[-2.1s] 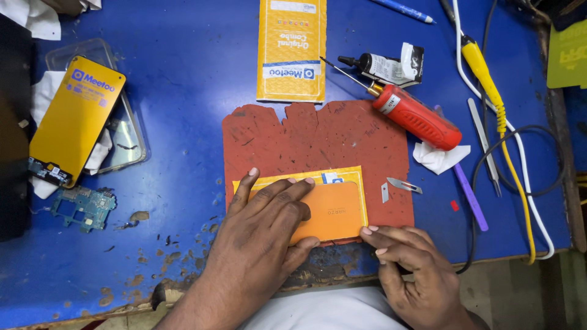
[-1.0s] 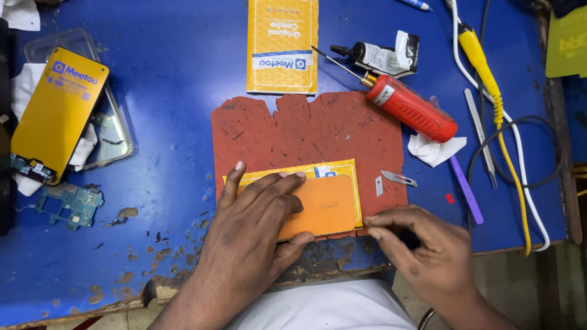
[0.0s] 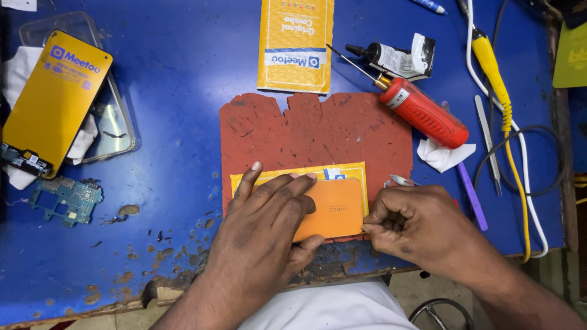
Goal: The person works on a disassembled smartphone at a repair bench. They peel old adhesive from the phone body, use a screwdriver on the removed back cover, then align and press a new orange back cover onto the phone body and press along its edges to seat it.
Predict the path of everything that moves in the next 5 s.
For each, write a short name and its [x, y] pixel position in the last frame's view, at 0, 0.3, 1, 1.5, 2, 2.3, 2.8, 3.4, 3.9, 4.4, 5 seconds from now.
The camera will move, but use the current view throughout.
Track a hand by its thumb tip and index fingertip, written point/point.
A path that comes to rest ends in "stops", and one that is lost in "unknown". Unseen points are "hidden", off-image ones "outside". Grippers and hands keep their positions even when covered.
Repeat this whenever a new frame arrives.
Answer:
short broken blade piece: [385, 188] [385, 188] [385, 188] [385, 188] [385, 188] [385, 188] [385, 188] [385, 188] [380, 207] [375, 225] [363, 230]
left hand: [316, 242]/[308, 208] [317, 243]/[309, 208] [318, 242]/[308, 206] [319, 242]/[308, 209] [316, 242]/[304, 206] [316, 242]/[305, 205] [315, 240]/[303, 205] [317, 240]/[303, 203] [316, 241]/[307, 191] [328, 245]/[322, 194] [341, 243]/[338, 201]
right hand: [373, 235]/[375, 227] [365, 233]/[377, 224] [380, 201]/[377, 178] [355, 237]/[355, 183] [370, 231]/[374, 184] [365, 242]/[359, 204] [379, 245]/[366, 213] [370, 259]/[362, 228] [386, 198]/[392, 182] [386, 237]/[383, 222] [376, 235]/[376, 222]

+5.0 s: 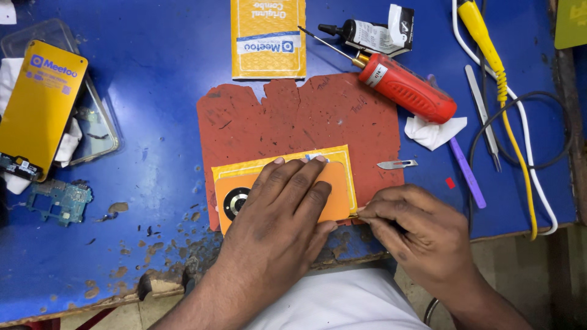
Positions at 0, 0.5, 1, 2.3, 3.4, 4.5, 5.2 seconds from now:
left hand: [331, 230]/[324, 187] [333, 227]/[327, 184] [335, 229]/[329, 185] [317, 223]/[329, 187] [324, 224]/[324, 187] [323, 232]/[339, 172] [321, 227]/[327, 189]
right hand: [370, 220]/[368, 207] [372, 214]/[371, 206] [371, 210]/[367, 200] [366, 220]/[362, 209] [391, 221]/[391, 211] [359, 230]/[348, 210] [355, 234]/[349, 210]

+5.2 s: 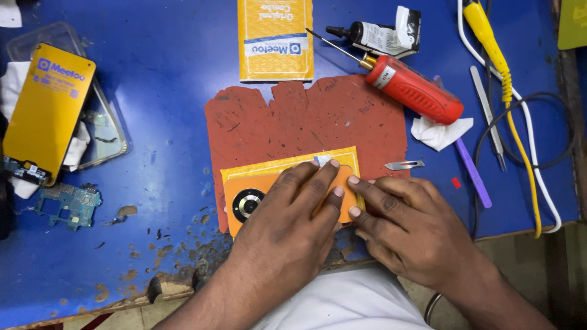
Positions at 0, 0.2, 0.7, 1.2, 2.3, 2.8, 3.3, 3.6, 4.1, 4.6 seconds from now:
orange-backed smartphone: [291, 200] [292, 198] [318, 193] [316, 195] [323, 196] [313, 203] [300, 202] stops
left hand: [329, 228]/[334, 190] [335, 235]/[337, 196] [250, 252]/[251, 233] [245, 266]/[245, 234] [258, 242]/[254, 201] [259, 237]/[256, 192] [308, 230]/[309, 174] [308, 229]/[306, 169] [302, 226]/[303, 168] [302, 225]/[305, 173]
right hand: [361, 234]/[356, 211] [366, 229]/[357, 209] [378, 222]/[379, 207] [377, 218]/[391, 205] [379, 228]/[371, 191] [363, 231]/[356, 195] [353, 227]/[350, 172] [386, 206]/[392, 190] [364, 233]/[361, 218] [424, 190]/[442, 190]

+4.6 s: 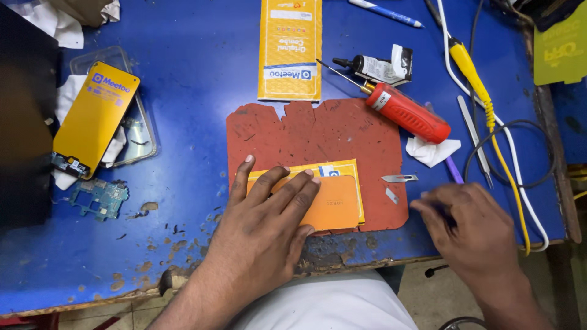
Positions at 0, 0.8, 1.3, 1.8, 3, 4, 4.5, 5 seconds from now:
orange-backed smartphone: [301, 206] [303, 206] [303, 206] [303, 206] [306, 191] [300, 186] [307, 185] [300, 178]
left hand: [306, 230]/[310, 180] [306, 233]/[313, 186] [307, 231]/[313, 186] [307, 232]/[315, 188] [283, 206]/[270, 153] [287, 175]/[281, 148] [295, 173]/[290, 147] [289, 167]/[283, 134]
right hand: [420, 204]/[436, 204] [356, 233]/[365, 228] [418, 212]/[425, 203] [349, 232]/[348, 201] [335, 215]/[334, 204] [323, 216]/[331, 166] [329, 214]/[339, 164] [326, 207]/[338, 153]

